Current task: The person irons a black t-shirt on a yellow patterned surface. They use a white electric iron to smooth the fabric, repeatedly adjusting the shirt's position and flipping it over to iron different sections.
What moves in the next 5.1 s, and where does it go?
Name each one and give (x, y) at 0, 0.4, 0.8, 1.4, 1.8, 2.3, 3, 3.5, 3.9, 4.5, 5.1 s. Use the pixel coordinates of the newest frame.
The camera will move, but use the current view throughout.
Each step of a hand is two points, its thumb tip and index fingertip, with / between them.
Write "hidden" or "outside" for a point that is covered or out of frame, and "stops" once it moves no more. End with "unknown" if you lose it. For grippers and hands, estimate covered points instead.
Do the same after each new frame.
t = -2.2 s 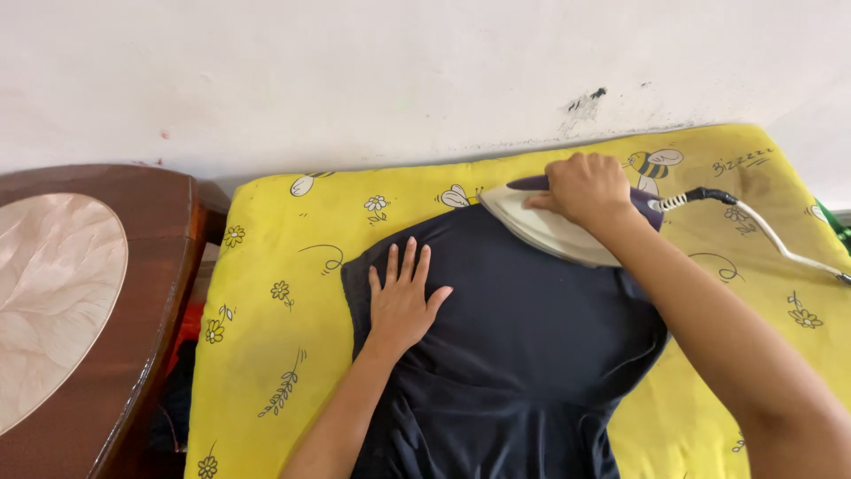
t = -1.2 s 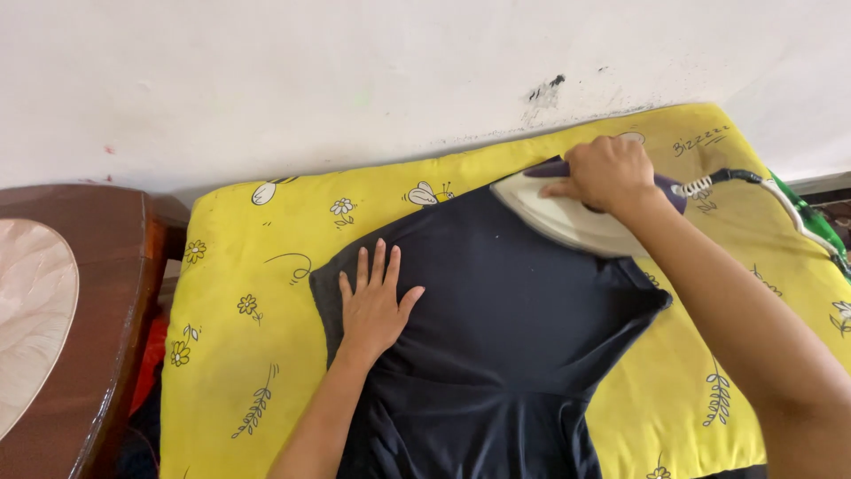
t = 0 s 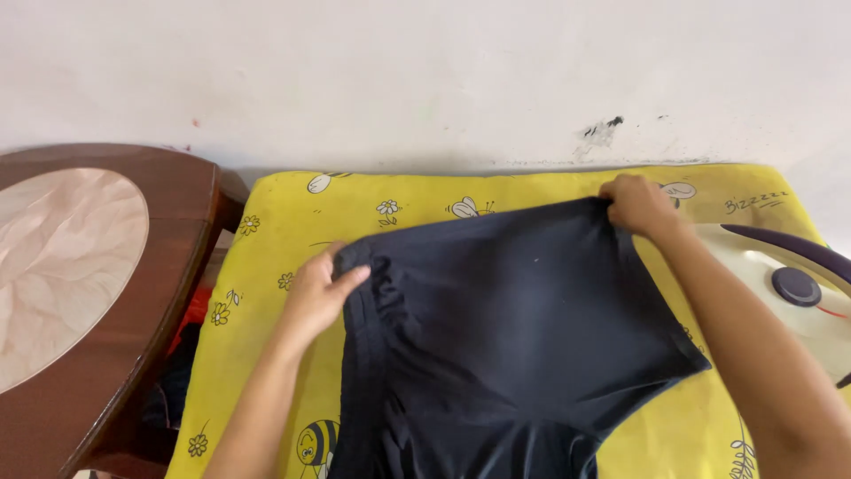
white and purple electric iron: (782, 293) (782, 293) (782, 293) (782, 293) (782, 293) (782, 293) (782, 293) (782, 293) (748, 300) (571, 261) (548, 269)
black garment: (505, 346) (420, 70) (487, 221) (483, 301) (482, 306) (466, 310) (461, 302) (486, 308) (477, 308) (457, 310) (450, 311)
left hand: (373, 268)/(364, 259) (291, 87)/(283, 59) (334, 308)/(349, 297) (316, 425)/(338, 413) (429, 309)/(445, 312) (533, 262)/(523, 229) (586, 220)/(569, 207) (577, 198)/(565, 190) (526, 202)/(508, 210) (506, 202)/(500, 198) (497, 180)/(499, 174)

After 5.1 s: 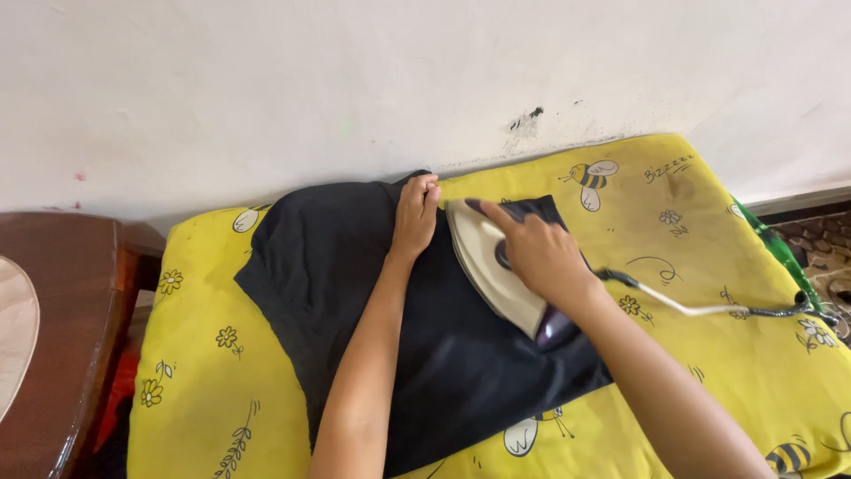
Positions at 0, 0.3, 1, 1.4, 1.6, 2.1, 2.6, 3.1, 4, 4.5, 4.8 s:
white and purple electric iron: (503, 266) (578, 317) (604, 313) (568, 267) (608, 345) (554, 324) (623, 366) (497, 381) (507, 390) (487, 322) (430, 308)
black garment: (415, 326) (401, 321) (408, 319) (408, 319) (408, 319) (423, 314) (433, 317) (430, 314) (414, 332) (393, 338) (393, 338)
left hand: (438, 184)/(438, 178) (499, 208)/(496, 207) (511, 236)/(498, 209) (508, 226)/(495, 191) (506, 225)/(494, 191) (448, 468)/(429, 433) (359, 476)/outside outside/(360, 474) outside outside/(464, 420) outside/(467, 441)
right hand: (520, 239)/(489, 206) (592, 293)/(567, 248) (628, 291)/(605, 248) (589, 243)/(563, 205) (625, 324)/(597, 273) (533, 330)/(560, 300) (596, 382)/(633, 355) (471, 407)/(494, 369) (485, 424)/(505, 382) (455, 334)/(485, 304) (400, 323)/(420, 287)

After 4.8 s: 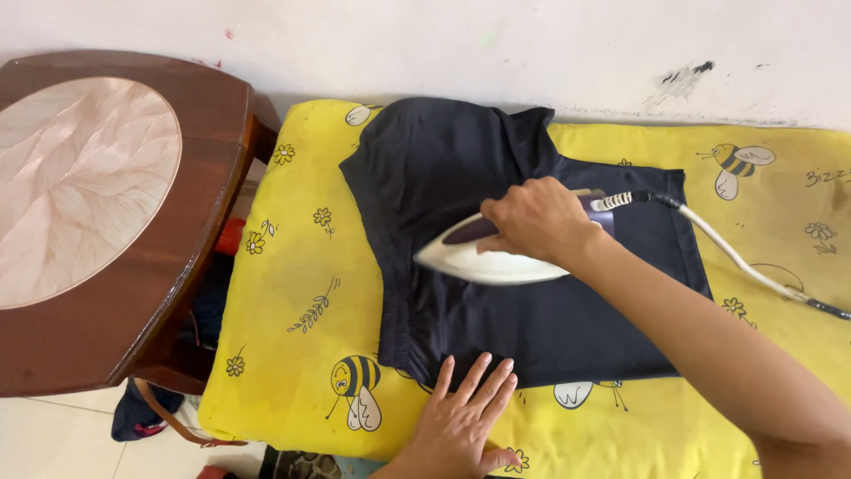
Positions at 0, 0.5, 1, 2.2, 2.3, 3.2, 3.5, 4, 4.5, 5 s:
white and purple electric iron: (511, 247) (491, 254) (529, 270) (646, 301) (663, 347) (616, 291) (550, 224) (520, 228) (629, 278) (656, 272)
left hand: (522, 463)/(514, 378) (525, 474)/(514, 388) (522, 476)/(516, 395) (507, 412)/(513, 394) (511, 405)/(513, 392) (559, 446)/(556, 368) (551, 442)/(557, 371) (540, 416)/(556, 372) (543, 396)/(556, 373) (541, 396)/(556, 371)
right hand: (480, 251)/(509, 223) (460, 260)/(488, 232) (497, 275)/(532, 248) (610, 282)/(659, 268) (623, 330)/(681, 321) (577, 276)/(626, 261) (517, 214)/(553, 200) (488, 219)/(525, 205) (594, 249)/(643, 243) (624, 240)/(677, 234)

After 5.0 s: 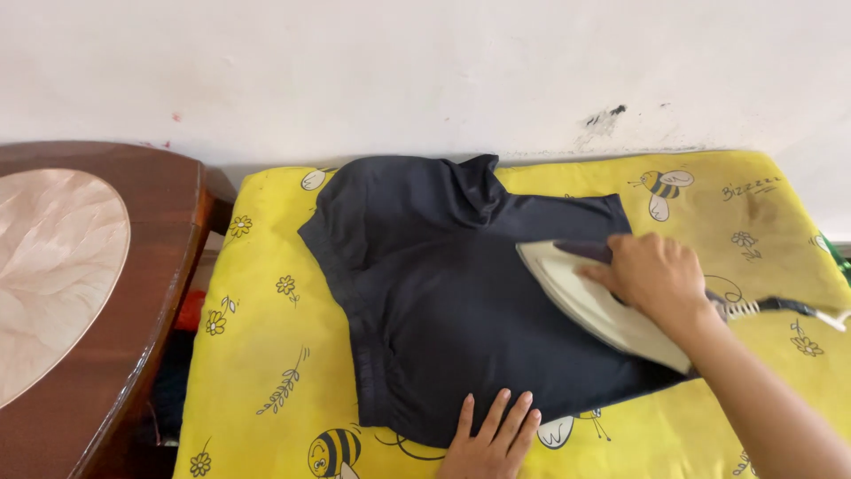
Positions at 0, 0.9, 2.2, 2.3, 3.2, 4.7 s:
white and purple electric iron: (612, 301) (528, 408) (648, 241) (644, 252) (585, 261) (734, 302)
left hand: (525, 442)/(536, 413) outside/(422, 430) (417, 447)/(442, 420) (417, 447)/(442, 420) (426, 454)/(450, 424) outside/(448, 423)
right hand: (579, 274)/(624, 262) (503, 437)/(523, 401) (626, 204)/(675, 209) (622, 215)/(672, 217) (555, 231)/(600, 229) (697, 266)/(754, 265)

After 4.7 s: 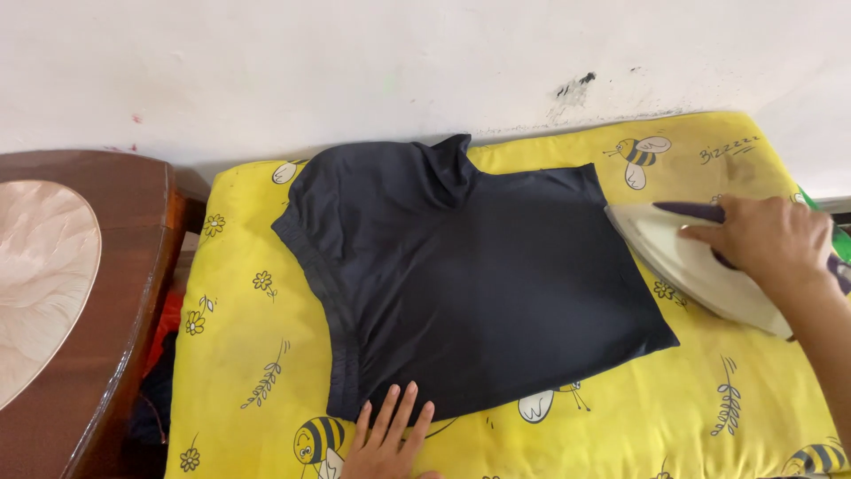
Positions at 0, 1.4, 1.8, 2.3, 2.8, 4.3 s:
white and purple electric iron: (711, 263) (748, 247) stops
black garment: (459, 277) (451, 385) (453, 378) (536, 388) (514, 368) (491, 312)
left hand: (447, 475)/(430, 403) outside/(351, 440) (344, 363)/(327, 335) (362, 370)/(337, 374) (330, 323)/(332, 328) (563, 418)/(575, 424)
right hand: (674, 230)/(731, 225) (598, 342)/(598, 322) (571, 322)/(589, 309) (684, 349)/(692, 338) (628, 184)/(641, 189) (661, 281)/(660, 266)

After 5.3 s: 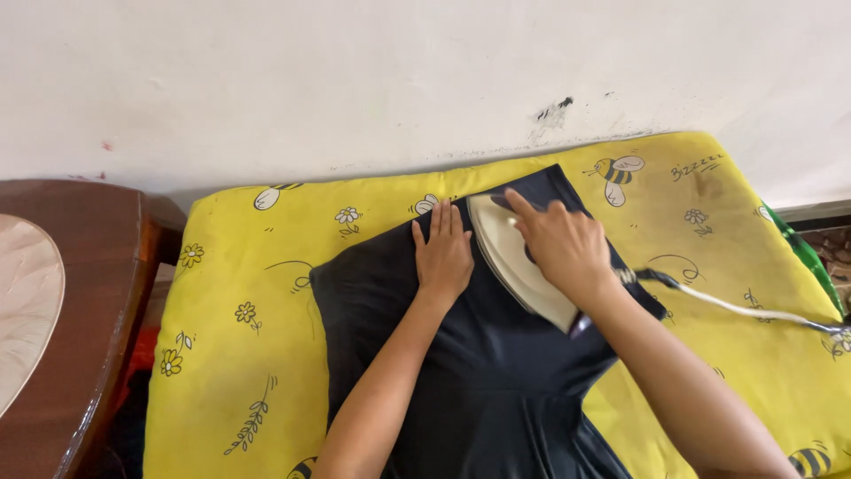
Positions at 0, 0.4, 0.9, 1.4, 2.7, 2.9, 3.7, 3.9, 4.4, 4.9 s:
white and purple electric iron: (527, 261) (566, 303) (557, 222) (591, 243) (631, 398) (590, 355) (584, 347) (527, 301) (540, 352) (494, 360)
black garment: (472, 349) (472, 349) (472, 349) (472, 349) (483, 360) (477, 360) (476, 377) (482, 379) (488, 409) (483, 422)
left hand: (468, 231)/(455, 207) (465, 232)/(452, 208) (510, 215)/(496, 189) (510, 216)/(495, 187) (581, 440)/(580, 452) (578, 443)/(581, 456) (366, 358)/(337, 374) (366, 357)/(333, 363) (349, 370)/(325, 357) (345, 381)/(320, 343)
right hand: (520, 224)/(507, 195) (558, 266)/(545, 236) (553, 180)/(553, 157) (588, 199)/(588, 175) (621, 360)/(611, 313) (584, 327)/(576, 286) (557, 324)/(571, 300) (497, 296)/(523, 271) (508, 365)/(524, 329) (466, 383)/(475, 347)

